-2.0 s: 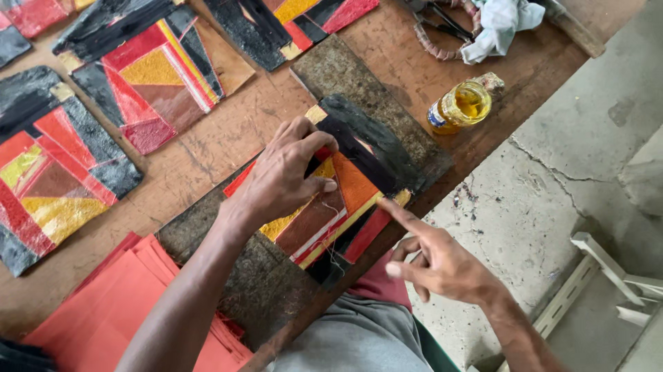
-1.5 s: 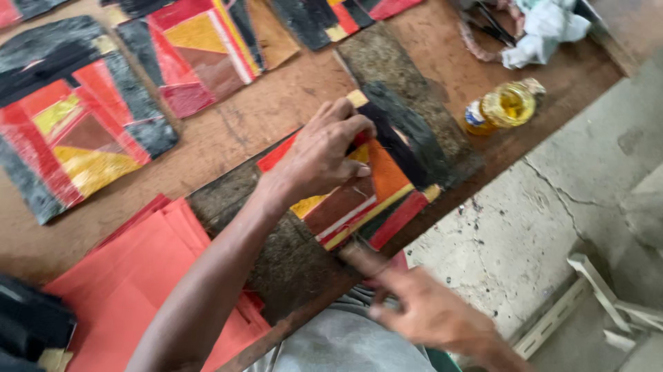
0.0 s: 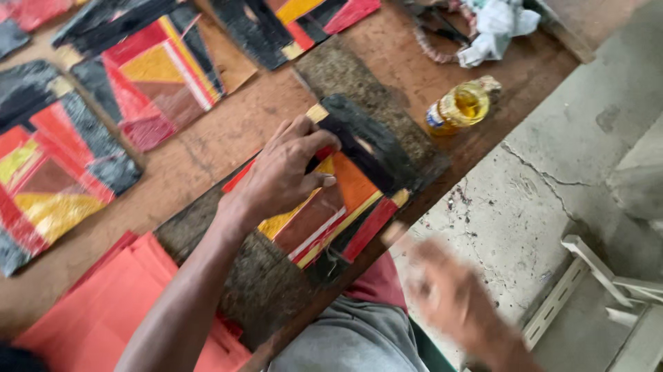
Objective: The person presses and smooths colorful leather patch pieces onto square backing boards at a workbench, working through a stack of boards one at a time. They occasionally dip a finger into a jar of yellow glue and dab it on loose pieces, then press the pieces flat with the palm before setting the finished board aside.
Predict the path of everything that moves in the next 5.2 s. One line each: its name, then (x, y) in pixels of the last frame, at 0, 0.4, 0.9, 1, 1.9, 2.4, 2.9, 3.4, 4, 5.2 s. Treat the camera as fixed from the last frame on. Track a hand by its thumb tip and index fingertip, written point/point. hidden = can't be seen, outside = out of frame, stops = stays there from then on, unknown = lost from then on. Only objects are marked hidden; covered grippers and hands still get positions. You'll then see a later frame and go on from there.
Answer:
colorful leather patchwork panel: (319, 194) (321, 193) (307, 190) (318, 191) (339, 201) (339, 201) (339, 201) (324, 203) (324, 191) (321, 179)
small jar of yellow glue: (457, 110) (457, 110) (457, 110) (457, 110) (465, 143) (473, 141) (451, 115) (454, 108) stops
left hand: (333, 181)/(336, 147) (361, 193)/(372, 159) (348, 184)/(346, 153) (354, 172)/(358, 138) (432, 155)/(468, 124) (436, 160)/(466, 124) (433, 145)/(434, 71) (339, 180)/(311, 79) (331, 164)/(298, 83) (335, 144)/(319, 89)
right hand: (399, 278)/(392, 237) (437, 228)/(415, 178) (462, 230)/(468, 197) (476, 216)/(502, 171) (480, 189)/(474, 158) (463, 181)/(459, 173) (609, 201)/(657, 152) (437, 276)/(435, 208) (406, 296)/(384, 256) (367, 312)/(331, 258)

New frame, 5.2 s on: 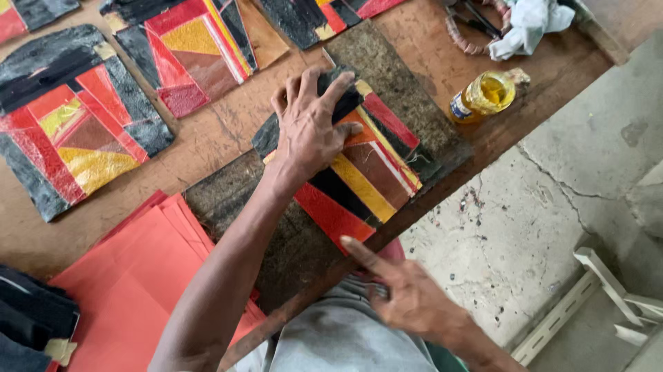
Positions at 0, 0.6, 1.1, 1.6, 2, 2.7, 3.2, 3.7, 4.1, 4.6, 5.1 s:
small jar of yellow glue: (483, 97) (483, 97) (483, 97) (488, 136) (489, 139) (482, 97) stops
left hand: (360, 129)/(349, 74) (374, 160)/(371, 125) (471, 129)/(479, 59) (467, 140)/(491, 121) (464, 147)/(491, 123) (374, 170)/(379, 152) (380, 171)/(386, 152) (388, 162)/(395, 146) (387, 152)/(391, 146) (384, 162)/(391, 148) (380, 166)/(388, 146)
right hand: (377, 296)/(347, 240) (406, 257)/(393, 193) (518, 154)/(523, 105) (497, 177)/(500, 166) (534, 186)/(517, 153) (408, 258)/(398, 192) (369, 278)/(375, 196) (385, 293)/(357, 235) (367, 300)/(356, 232) (366, 299)/(360, 237) (368, 303)/(352, 229)

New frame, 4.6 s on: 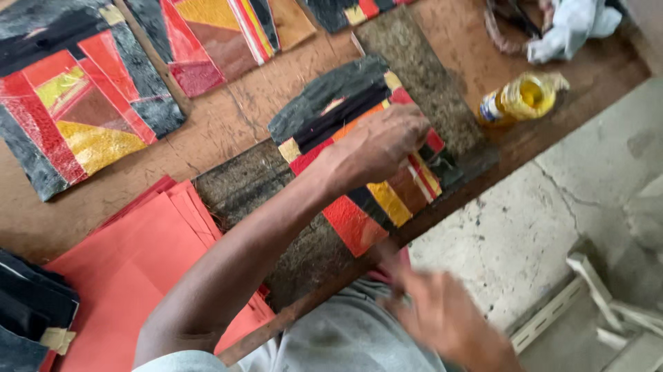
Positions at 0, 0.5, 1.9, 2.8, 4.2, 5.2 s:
colorful leather patchwork panel: (363, 155) (360, 155) (360, 190) (360, 190) (369, 159) (366, 161)
small jar of yellow glue: (518, 100) (518, 100) (527, 136) (509, 112) (520, 96) (520, 96)
left hand: (401, 158)/(410, 144) (398, 162)/(408, 142) (492, 155)/(533, 123) (489, 137)/(507, 83) (378, 147)/(375, 76) (382, 174)/(388, 123)
right hand: (374, 298)/(374, 236) (373, 302)/(364, 226) (527, 216)/(546, 166) (623, 197)/(650, 171) (435, 278)/(412, 226) (387, 328)/(373, 261)

